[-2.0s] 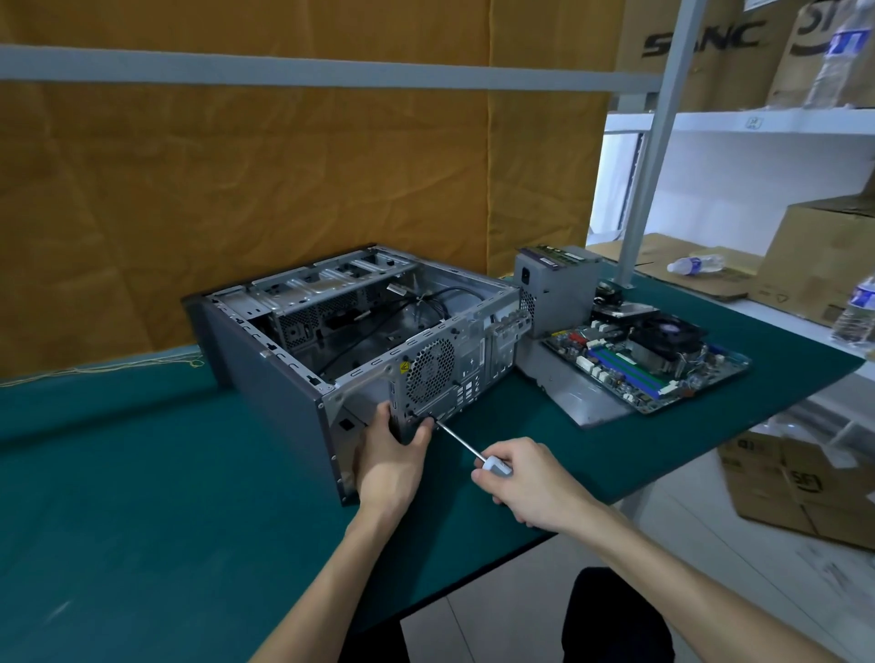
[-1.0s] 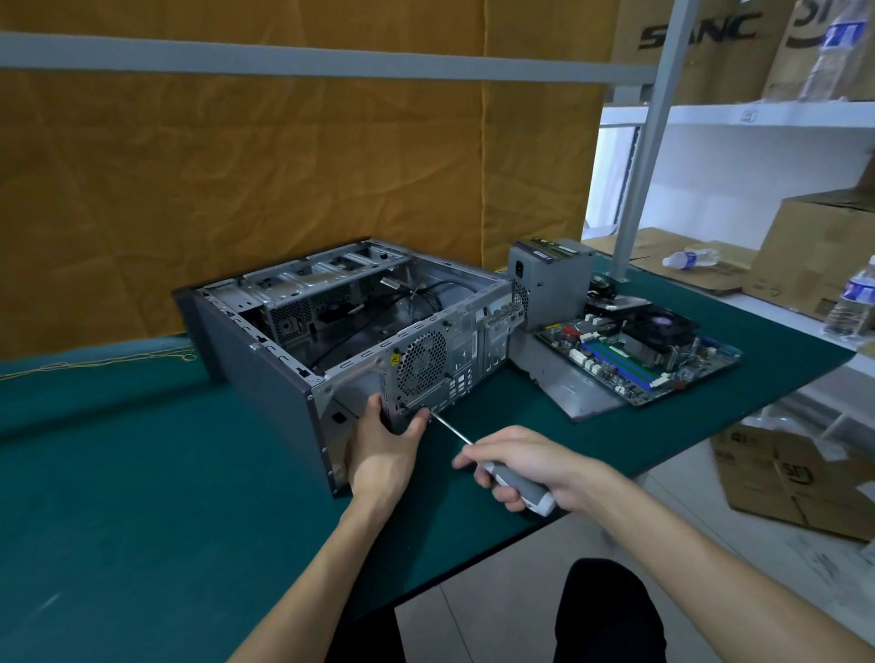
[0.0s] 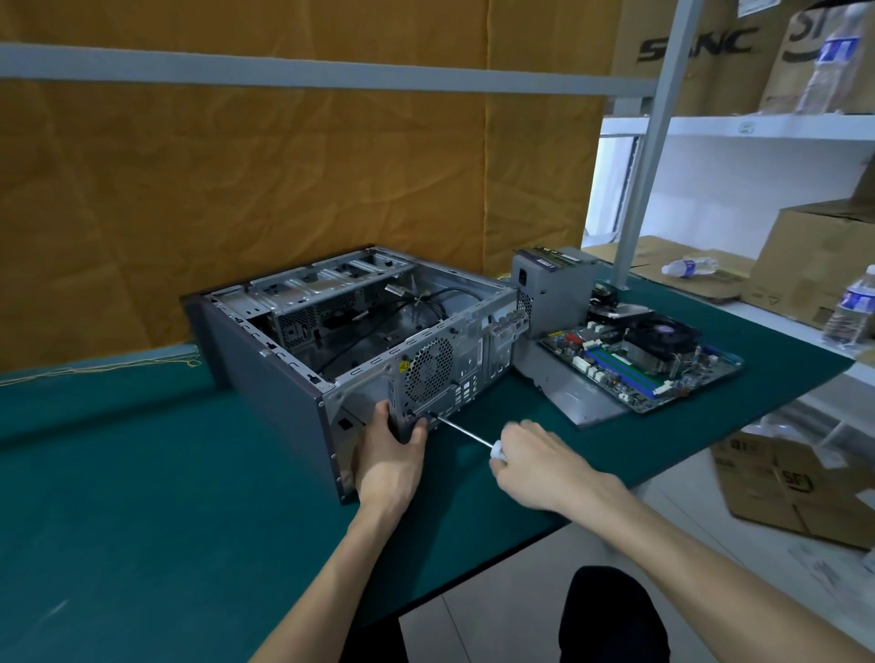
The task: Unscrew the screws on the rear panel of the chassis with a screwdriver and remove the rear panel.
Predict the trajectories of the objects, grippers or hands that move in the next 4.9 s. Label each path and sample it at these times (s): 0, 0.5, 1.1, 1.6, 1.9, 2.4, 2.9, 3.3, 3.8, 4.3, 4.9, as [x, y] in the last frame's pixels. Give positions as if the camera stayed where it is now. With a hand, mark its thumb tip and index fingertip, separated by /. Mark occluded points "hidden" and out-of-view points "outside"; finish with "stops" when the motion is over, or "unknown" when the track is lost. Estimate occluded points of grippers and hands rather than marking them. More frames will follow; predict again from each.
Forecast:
screwdriver with white and gray handle: [496, 450] [498, 444] [494, 449] [498, 460] [498, 459] [499, 459] [498, 451] [495, 449] [491, 450] [493, 448] [573, 428]
left hand: [421, 416]/[403, 426] [422, 416]/[401, 431] [423, 415]/[404, 427] [425, 417]/[410, 412] [425, 417]/[414, 413] [425, 415]/[414, 413] [425, 416]/[412, 417] [427, 417]/[412, 419] [427, 417]/[413, 418] [425, 417]/[413, 415] [429, 409]/[399, 420]
right hand: [501, 458]/[514, 462] [507, 444]/[511, 427] [492, 450]/[506, 450] [486, 458]/[507, 470] [483, 455]/[506, 468] [484, 457]/[505, 468] [497, 454]/[515, 447] [497, 451]/[509, 437] [490, 447]/[503, 427] [486, 447]/[502, 428] [556, 441]/[569, 442]

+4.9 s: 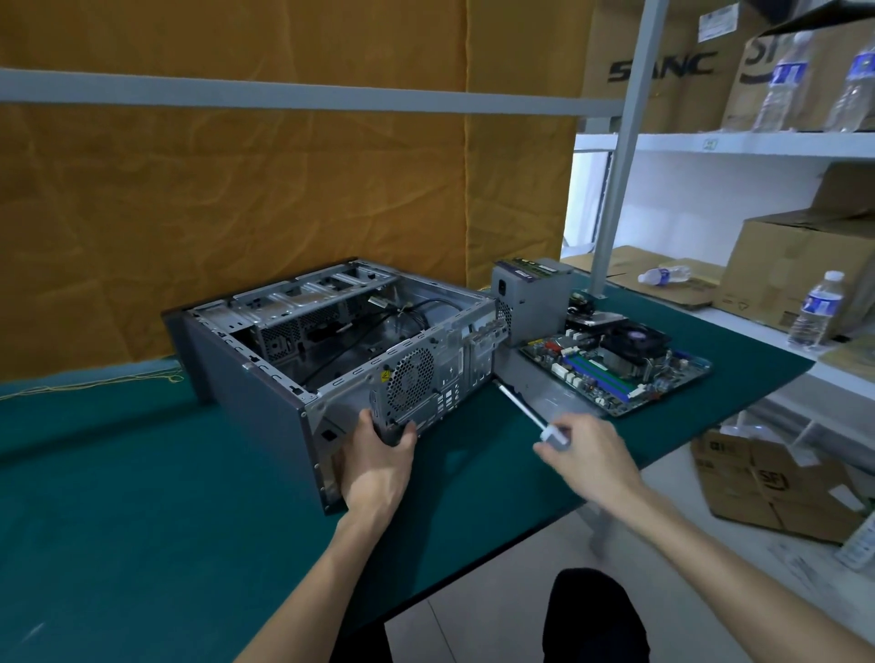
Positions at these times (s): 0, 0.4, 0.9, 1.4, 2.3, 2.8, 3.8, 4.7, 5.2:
screwdriver with white and gray handle: [550, 432] [562, 388] [573, 396] stops
short black cable with connector: [387, 433] [388, 435] [387, 441] [387, 440] [386, 440] [387, 440] [386, 440] [385, 440] [357, 419]
left hand: [411, 418]/[382, 430] [412, 420]/[384, 426] [406, 436]/[392, 418] [403, 438]/[390, 422] [403, 442]/[395, 420] [403, 441]/[392, 417] [401, 441]/[390, 417] [397, 442]/[392, 426] [350, 419]/[351, 416]
right hand: [535, 446]/[547, 446] [566, 398]/[575, 384] [415, 421]/[423, 442] [415, 426]/[414, 430] [414, 427]/[411, 430] [414, 426]/[406, 436] [411, 424]/[406, 438] [412, 432]/[414, 428] [408, 436]/[413, 440]

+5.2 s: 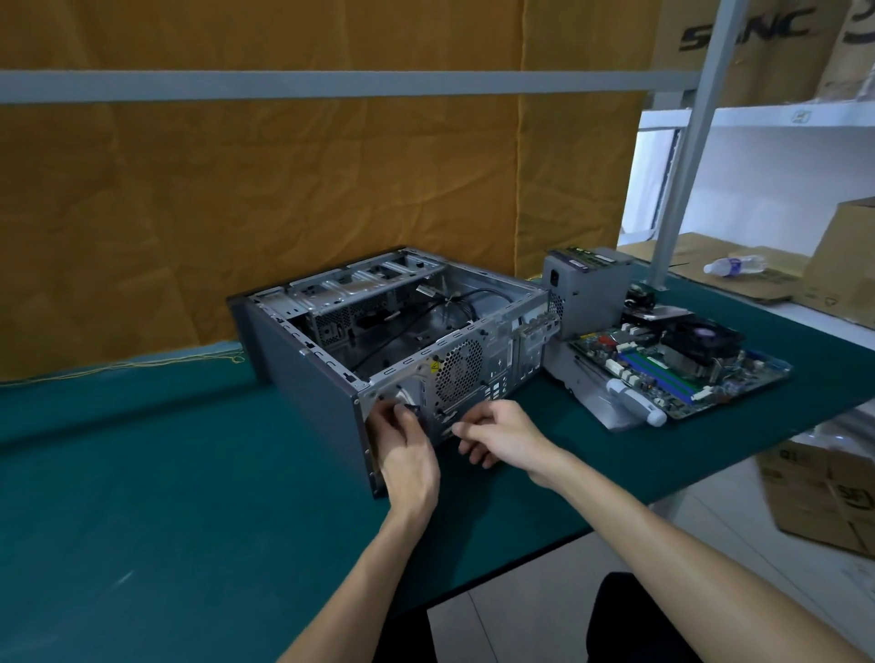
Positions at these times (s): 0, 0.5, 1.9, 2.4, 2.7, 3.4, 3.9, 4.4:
open gray computer chassis: [394, 351] [394, 351] [385, 346] [386, 347] [389, 346] [412, 379] [442, 392] [451, 392]
short black cable with connector: [405, 407] [423, 436] [573, 341] [569, 341] [570, 336] hidden hidden hidden
left hand: [397, 407]/[399, 404] [450, 436]/[451, 436] [535, 309]/[534, 282] [532, 309]/[532, 283] [529, 302]/[523, 312] [522, 328]/[510, 348] [388, 348]/[370, 319] [395, 364]/[370, 338]
right hand: [454, 427]/[458, 431] [446, 416]/[449, 425] [581, 359]/[581, 357] [580, 355]/[582, 354] [576, 307]/[574, 308] [546, 315]/[548, 307] [581, 345]/[588, 344] [606, 344]/[613, 339]

